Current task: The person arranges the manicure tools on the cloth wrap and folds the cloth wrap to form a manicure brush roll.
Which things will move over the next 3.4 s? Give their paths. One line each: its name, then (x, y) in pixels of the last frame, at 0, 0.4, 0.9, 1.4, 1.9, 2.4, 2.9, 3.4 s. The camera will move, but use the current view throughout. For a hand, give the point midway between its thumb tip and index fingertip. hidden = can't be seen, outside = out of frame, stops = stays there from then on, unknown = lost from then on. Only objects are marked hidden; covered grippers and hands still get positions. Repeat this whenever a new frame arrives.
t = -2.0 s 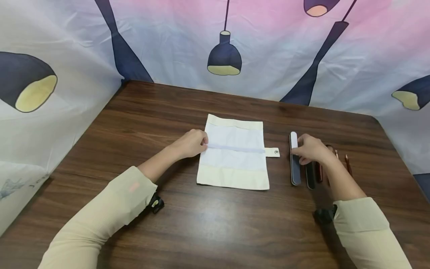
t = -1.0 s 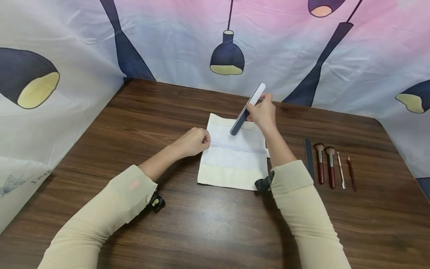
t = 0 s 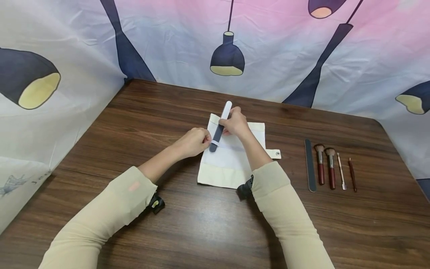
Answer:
white and grey nail buffer: (220, 126) (217, 136) (216, 138) (214, 145) stops
left hand: (203, 143) (203, 143) (203, 143) (203, 143) (201, 145) (215, 145) (217, 148) (216, 149)
right hand: (220, 116) (215, 124) (214, 130) (213, 138) (214, 137) (264, 130) (307, 151) (305, 155)

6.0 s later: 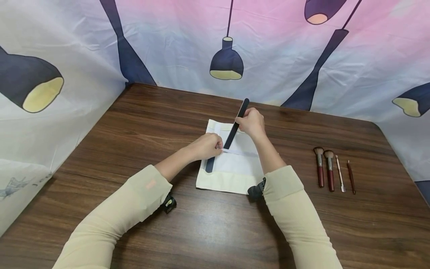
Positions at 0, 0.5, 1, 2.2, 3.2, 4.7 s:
black nail file: (236, 125) (236, 125) (233, 133) (227, 149) stops
left hand: (215, 151) (216, 151) (216, 151) (216, 151) (224, 151) (229, 155)
right hand: (235, 116) (233, 119) (230, 127) (228, 144) (245, 139) unknown

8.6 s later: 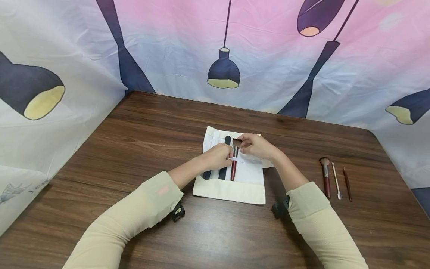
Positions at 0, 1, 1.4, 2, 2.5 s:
red-handled brush: (327, 178) (327, 178) (327, 178) (318, 170) (290, 147)
left hand: (225, 161) (226, 161) (226, 161) (232, 161) (234, 162)
right hand: (233, 145) (318, 155) (323, 163) (314, 155) (289, 131)

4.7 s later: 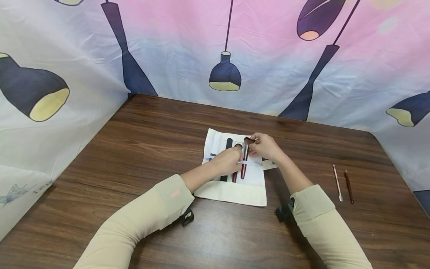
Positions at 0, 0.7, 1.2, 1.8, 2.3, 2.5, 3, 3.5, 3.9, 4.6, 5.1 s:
metal cuticle pusher: (338, 183) (338, 183) (338, 183) (338, 183) (333, 175) (332, 171) (327, 163) (293, 140) (270, 141) (257, 145) (256, 148)
right hand: (244, 144) (244, 149) (288, 147) (332, 173) unknown

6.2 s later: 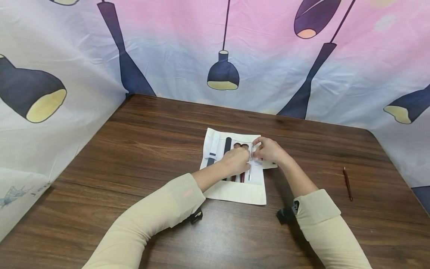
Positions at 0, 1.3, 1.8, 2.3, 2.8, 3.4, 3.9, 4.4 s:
thin dark red cuticle tool: (348, 184) (348, 184) (336, 174) (324, 165) (312, 155) (276, 139) (265, 147) (261, 151)
right hand: (247, 150) (328, 156) unknown

